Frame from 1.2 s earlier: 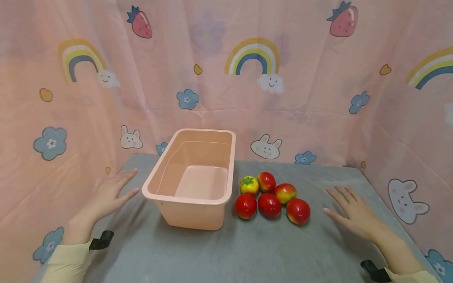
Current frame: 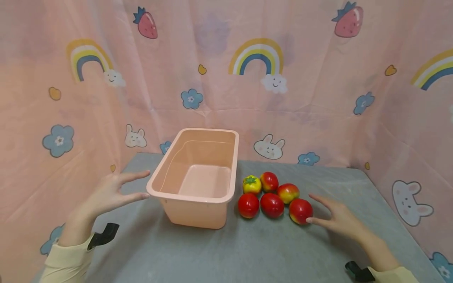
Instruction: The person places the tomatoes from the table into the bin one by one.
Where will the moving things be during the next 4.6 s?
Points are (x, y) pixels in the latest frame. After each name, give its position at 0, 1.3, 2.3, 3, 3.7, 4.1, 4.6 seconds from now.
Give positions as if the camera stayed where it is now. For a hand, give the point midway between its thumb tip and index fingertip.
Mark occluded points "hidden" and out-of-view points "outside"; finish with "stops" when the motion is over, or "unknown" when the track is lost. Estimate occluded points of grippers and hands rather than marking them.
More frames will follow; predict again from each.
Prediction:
red and yellow tomato: (301, 211) (300, 210) (304, 209) (306, 203) (302, 191) (297, 184) (289, 178)
right hand: (313, 206) (305, 208) (310, 206) (312, 200) (309, 189) (303, 182) (296, 175)

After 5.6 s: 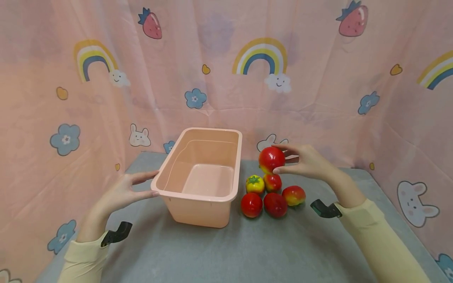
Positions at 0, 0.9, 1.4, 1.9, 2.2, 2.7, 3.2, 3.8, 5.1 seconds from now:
red and yellow tomato: (272, 160) (251, 151) (237, 150) (223, 149) (217, 149) (207, 173) hidden hidden hidden
right hand: (279, 159) (257, 150) (243, 148) (230, 148) (224, 148) (217, 145) (227, 147) (243, 152) (274, 162)

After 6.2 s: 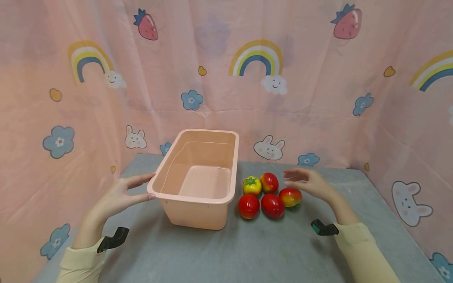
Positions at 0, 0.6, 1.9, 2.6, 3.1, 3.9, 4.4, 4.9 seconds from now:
red and yellow tomato: (290, 197) (290, 197) (292, 200) (293, 200) (294, 199) (298, 197) (301, 194) (301, 190)
right hand: (290, 177) (296, 185) (297, 196) (298, 196) (301, 194) (305, 192) (307, 189) (308, 186)

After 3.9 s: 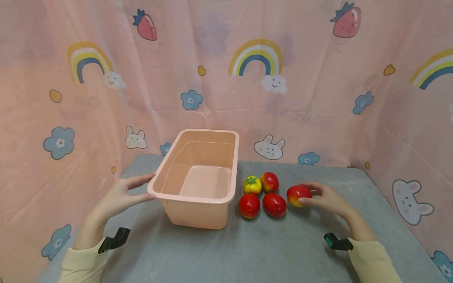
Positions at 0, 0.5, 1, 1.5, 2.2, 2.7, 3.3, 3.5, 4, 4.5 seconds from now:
red and yellow tomato: (299, 196) (301, 193) (301, 189) (297, 185) (285, 177) (274, 171) (263, 165) (259, 164) (247, 158) (237, 154)
right hand: (305, 191) (308, 188) (308, 185) (303, 181) (290, 172) (280, 167) (268, 162) (265, 160) (253, 156) (243, 151)

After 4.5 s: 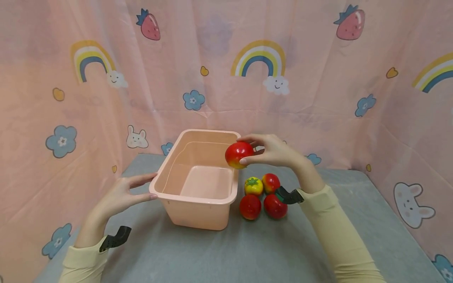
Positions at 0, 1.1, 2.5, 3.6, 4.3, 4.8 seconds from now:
red and yellow tomato: (239, 155) (218, 184) hidden hidden hidden hidden
right hand: (246, 152) (227, 150) (255, 161) (270, 178) (279, 188) (284, 192)

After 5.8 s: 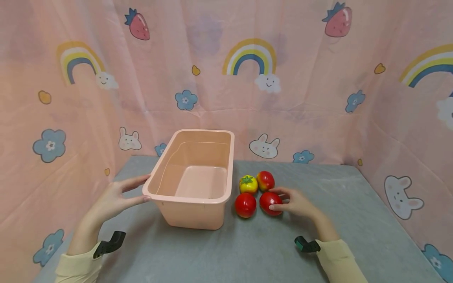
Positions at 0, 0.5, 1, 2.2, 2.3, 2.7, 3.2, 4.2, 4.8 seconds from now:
red tomato: (271, 204) (269, 205) (270, 204) (275, 199) (277, 197) (282, 192) (285, 185) (280, 169) (272, 161)
right hand: (275, 198) (273, 199) (273, 199) (280, 195) (281, 193) (286, 188) (289, 180) (283, 166) (277, 157)

